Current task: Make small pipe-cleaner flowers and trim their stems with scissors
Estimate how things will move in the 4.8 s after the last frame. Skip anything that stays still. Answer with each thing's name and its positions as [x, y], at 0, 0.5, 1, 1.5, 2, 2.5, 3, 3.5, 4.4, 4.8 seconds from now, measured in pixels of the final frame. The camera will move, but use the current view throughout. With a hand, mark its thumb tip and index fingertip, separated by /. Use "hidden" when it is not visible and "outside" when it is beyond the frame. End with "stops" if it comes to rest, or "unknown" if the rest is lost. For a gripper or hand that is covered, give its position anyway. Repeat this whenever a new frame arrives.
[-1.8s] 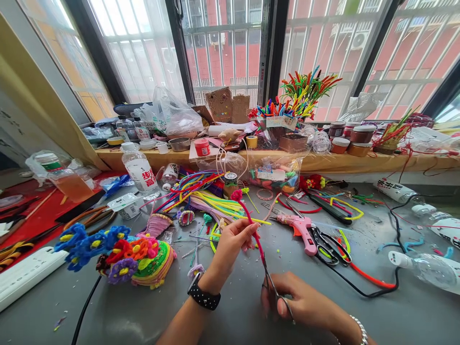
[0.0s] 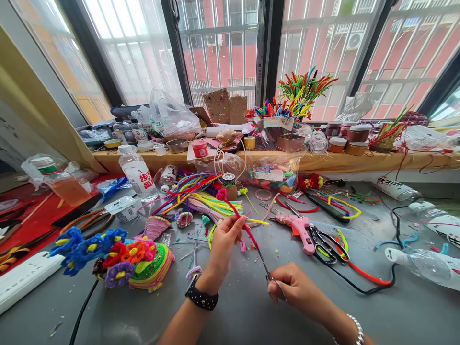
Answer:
magenta pipe-cleaner flower: [239, 218] [237, 216] [243, 219] [249, 222] [256, 227] [251, 225] [256, 227] [259, 230] [276, 229] [280, 234]
small metal scissors: [268, 274] [271, 271] [277, 275] [277, 280] [275, 287] [276, 284] [278, 280] [277, 287] [308, 249] [306, 251]
left hand: [245, 219]/[246, 224] [242, 219]/[246, 217] [249, 222]/[251, 219] [255, 226]/[257, 224] [262, 231]/[263, 233] [256, 227]/[257, 228] [260, 230]/[262, 231] [265, 233]/[265, 234] [259, 233]/[264, 231] [262, 239]/[268, 234]
right hand: [266, 282]/[278, 309] [264, 279]/[277, 305] [273, 287]/[288, 310] [283, 300]/[284, 313] [276, 305]/[285, 318] [269, 291]/[291, 311] [285, 294]/[281, 314] [279, 302]/[285, 324] [303, 247]/[297, 271] [301, 246]/[297, 270]

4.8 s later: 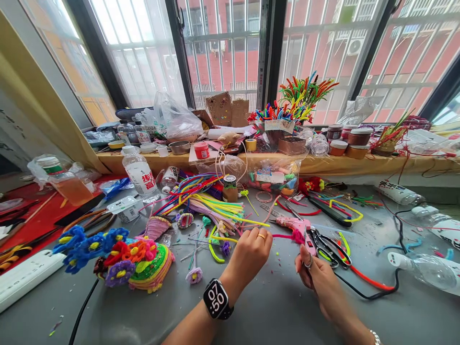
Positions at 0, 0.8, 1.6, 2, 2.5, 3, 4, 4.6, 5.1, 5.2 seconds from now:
magenta pipe-cleaner flower: [280, 236] [259, 228] [267, 235] [265, 235] [261, 233] [257, 235] [264, 241] [263, 240] [259, 238] [258, 237]
small metal scissors: [307, 253] [279, 277] [277, 290] [279, 292] [280, 287] [278, 292] [280, 298] [279, 292] [279, 288] [278, 282]
left hand: [263, 240]/[268, 236] [263, 229]/[266, 232] [271, 238]/[272, 243] [270, 237]/[271, 245] [266, 233]/[266, 240] [257, 227]/[262, 230] [265, 233]/[269, 238] [264, 233]/[267, 237] [258, 228]/[262, 231] [257, 228]/[262, 231]
right hand: [301, 247]/[298, 273] [284, 294]/[278, 313] [286, 306]/[273, 333] [287, 304]/[276, 338] [282, 297]/[286, 334] [277, 301]/[287, 331] [287, 314]/[276, 337] [282, 302]/[277, 332] [277, 295]/[290, 328] [280, 293]/[286, 330]

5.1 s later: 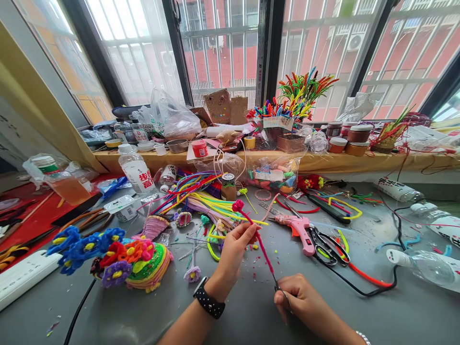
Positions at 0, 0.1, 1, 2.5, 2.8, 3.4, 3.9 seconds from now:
magenta pipe-cleaner flower: [257, 237] [257, 236] [264, 241] [261, 247] [262, 251] [265, 253] [263, 250]
small metal scissors: [277, 287] [276, 281] [278, 291] [297, 267] [281, 287] [278, 297] [281, 294]
left hand: [256, 227]/[261, 229] [256, 227]/[260, 230] [264, 233]/[269, 239] [258, 227]/[261, 232] [258, 227]/[262, 233] [264, 231]/[268, 239] [258, 227]/[263, 234]
right hand: [276, 294]/[288, 326] [278, 292]/[285, 328] [280, 299]/[276, 327] [276, 279]/[280, 291] [287, 308]/[273, 331] [277, 312]/[278, 339] [274, 301]/[287, 334]

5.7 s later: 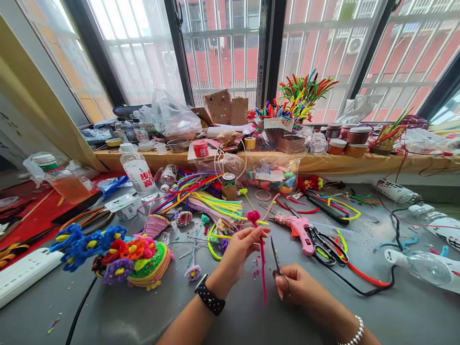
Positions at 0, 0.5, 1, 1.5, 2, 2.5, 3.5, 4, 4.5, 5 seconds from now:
small metal scissors: [278, 269] [268, 292] [269, 287] [269, 289] [269, 287] [269, 282] [274, 279] [275, 287] [275, 289] [274, 285]
right hand: [277, 279]/[284, 299] [272, 318]/[269, 327] [270, 298]/[270, 318] [269, 300]/[270, 321] [266, 294]/[267, 321] [267, 292]/[272, 320] [272, 284]/[275, 320] [281, 300]/[271, 323] [278, 298]/[272, 321] [272, 293]/[278, 322]

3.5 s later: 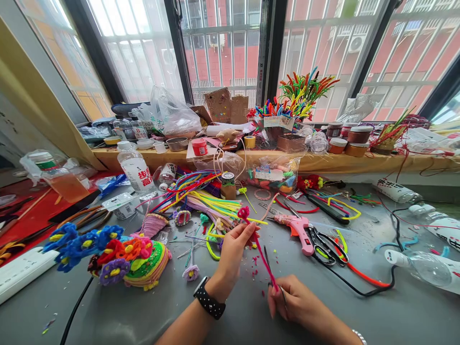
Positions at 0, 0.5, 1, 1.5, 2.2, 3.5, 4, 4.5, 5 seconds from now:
magenta pipe-cleaner flower: [259, 248] [260, 251] [264, 258] [263, 255] [257, 249] [264, 258] [262, 256] [261, 253] [270, 238]
small metal scissors: [272, 280] [273, 288] [274, 290] [273, 286] [274, 278] [274, 284] [272, 281] [281, 272] [288, 262]
left hand: [255, 225]/[259, 231] [257, 227]/[261, 233] [266, 234]/[270, 243] [261, 229]/[265, 238] [254, 224]/[258, 231] [265, 232]/[265, 243] [260, 229]/[264, 238] [260, 228]/[263, 236] [277, 245]/[281, 251]
right hand: [270, 285]/[274, 321] [280, 302]/[269, 324] [277, 300]/[270, 323] [271, 294]/[276, 324] [273, 286]/[284, 317] [271, 289]/[274, 319] [267, 286]/[269, 312] [265, 284]/[267, 298] [275, 265]/[277, 283]

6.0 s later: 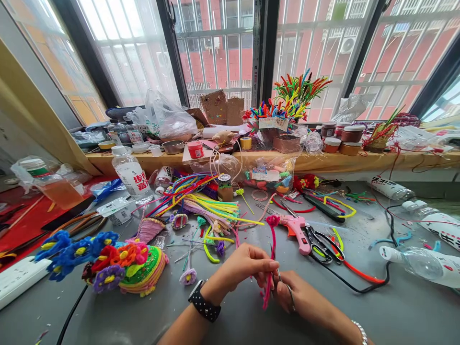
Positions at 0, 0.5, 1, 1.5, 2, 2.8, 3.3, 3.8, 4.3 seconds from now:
left hand: [278, 263]/[275, 276] [279, 264]/[273, 275] [280, 267]/[269, 276] [277, 262]/[270, 271] [275, 258]/[272, 269] [280, 268]/[271, 277] [280, 271]/[270, 280] [277, 259]/[273, 269] [274, 259]/[270, 266]
right hand: [280, 284]/[273, 301] [279, 281]/[277, 302] [280, 281]/[276, 303] [278, 281]/[285, 309] [276, 277]/[284, 311] [283, 277]/[276, 303] [281, 278]/[276, 305] [279, 275]/[283, 306] [277, 279]/[280, 311]

